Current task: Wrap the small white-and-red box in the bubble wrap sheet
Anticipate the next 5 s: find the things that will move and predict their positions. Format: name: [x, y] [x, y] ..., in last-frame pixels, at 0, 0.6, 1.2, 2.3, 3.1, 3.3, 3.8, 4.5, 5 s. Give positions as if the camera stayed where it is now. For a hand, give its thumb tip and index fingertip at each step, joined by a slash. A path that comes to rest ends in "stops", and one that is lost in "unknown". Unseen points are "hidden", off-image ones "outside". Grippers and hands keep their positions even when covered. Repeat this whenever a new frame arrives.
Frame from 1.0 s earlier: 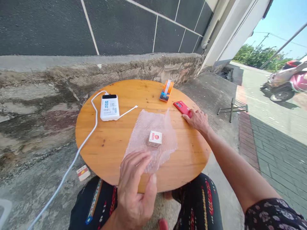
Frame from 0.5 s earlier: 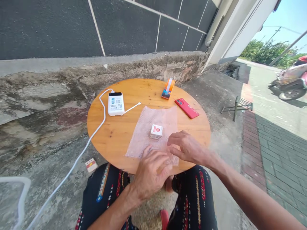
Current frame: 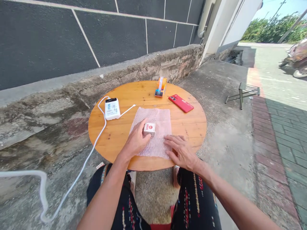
small white-and-red box: [150, 129] [150, 128] [149, 129] [149, 129] [150, 134] [150, 134] [150, 137] [150, 141] [149, 141]
left hand: [148, 134]/[148, 119] [147, 133]/[151, 122] [135, 132]/[134, 117] [143, 158]/[143, 155] [141, 150]/[144, 153] [140, 149]/[143, 151] [144, 142]/[147, 141] [147, 141]/[148, 137] [144, 146]/[147, 146]
right hand: [167, 151]/[163, 143] [168, 147]/[165, 143] [170, 146]/[167, 144] [158, 154]/[156, 156] [153, 137]/[151, 125] [153, 137]/[149, 128] [153, 139]/[147, 136] [163, 145]/[165, 144] [175, 128]/[170, 134]

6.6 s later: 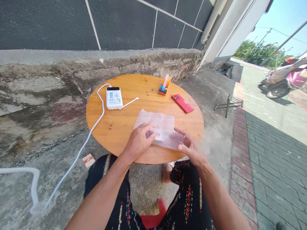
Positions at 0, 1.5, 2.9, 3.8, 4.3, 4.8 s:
small white-and-red box: [156, 135] [155, 132] [156, 136] [147, 138] [155, 133] hidden
left hand: [156, 133]/[156, 132] [155, 133]/[155, 124] [142, 136]/[140, 140] [147, 135]/[142, 135] [147, 134]/[146, 137] [145, 134]/[144, 140]
right hand: [177, 143]/[174, 129] [148, 203]/[142, 189] [163, 142]/[157, 139] [158, 143]/[154, 138] stops

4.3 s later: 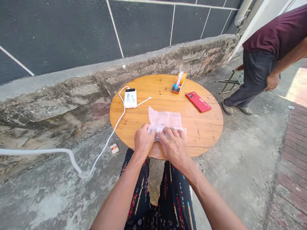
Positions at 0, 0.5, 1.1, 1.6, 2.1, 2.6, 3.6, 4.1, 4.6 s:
small white-and-red box: [159, 130] hidden hidden hidden hidden hidden hidden [164, 134] hidden
left hand: [153, 131]/[152, 133] [151, 131]/[150, 136] [156, 126]/[154, 131] [157, 130]/[156, 131] [158, 137]/[160, 131] [159, 135]/[165, 135] [160, 135]/[164, 137] [156, 137]/[164, 138] [159, 138]/[167, 136]
right hand: [162, 139]/[157, 134] [162, 139]/[158, 135] [162, 138]/[158, 135] [162, 141]/[159, 133] [162, 139]/[160, 129] [165, 138]/[161, 127] [183, 135]/[184, 138] [175, 134]/[177, 139] [176, 136]/[181, 142]

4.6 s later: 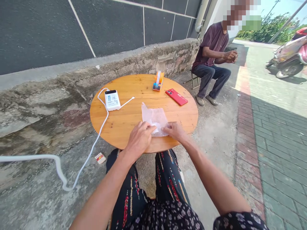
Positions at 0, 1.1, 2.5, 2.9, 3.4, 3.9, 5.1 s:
pinkish bubble wrap sheet: [155, 121] [155, 120] [148, 119] [150, 119] stops
left hand: [149, 132]/[156, 130] [153, 132]/[159, 133] [148, 131]/[152, 125] [148, 132]/[153, 128] [148, 132]/[155, 130] [149, 132]/[154, 132] [149, 125]/[154, 125]
right hand: [163, 129]/[169, 132] [161, 121]/[163, 126] [155, 127]/[149, 117] [156, 131]/[149, 116] [156, 131]/[151, 114] [157, 130]/[154, 119] [155, 131]/[150, 122]

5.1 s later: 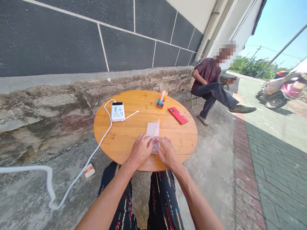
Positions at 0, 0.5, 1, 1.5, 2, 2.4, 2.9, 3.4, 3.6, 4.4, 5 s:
left hand: [152, 141]/[156, 141] [151, 142]/[154, 138] [150, 148]/[157, 143] [151, 147]/[158, 144] stops
right hand: [157, 148]/[153, 138] [157, 148]/[152, 136] [157, 146]/[152, 132] [157, 147]/[154, 129] [156, 147]/[155, 127] [156, 147]/[155, 130] [155, 147]/[153, 133] [156, 138]/[153, 127] [155, 133]/[151, 125] [161, 139]/[156, 136] [159, 154]/[157, 141]

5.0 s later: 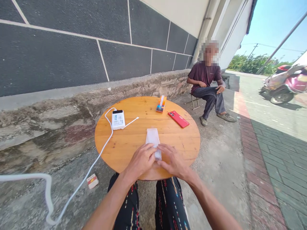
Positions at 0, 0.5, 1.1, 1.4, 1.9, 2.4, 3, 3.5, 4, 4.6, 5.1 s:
small white-and-red box: hidden hidden hidden hidden hidden hidden [152, 146] [149, 154] stops
pinkish bubble wrap sheet: [153, 143] [154, 145] [154, 143] [154, 143] [153, 146] [153, 144] [152, 146] [149, 154] stops
left hand: [153, 153]/[159, 154] [153, 153]/[159, 154] [153, 141]/[149, 145] [154, 140]/[149, 145] [152, 145]/[155, 146] [150, 139]/[151, 146] [147, 141]/[148, 142] [144, 152]/[146, 148] [144, 152]/[146, 148] [144, 153]/[146, 148] [143, 152]/[145, 145]
right hand: [160, 161]/[157, 147] [159, 158]/[156, 150] [157, 145]/[155, 146] [156, 154]/[155, 142] [155, 155]/[156, 150] [154, 144]/[154, 141] [153, 141]/[154, 146] [155, 143]/[153, 148] [153, 139]/[151, 141] [152, 139]/[149, 137] [151, 147]/[146, 144]

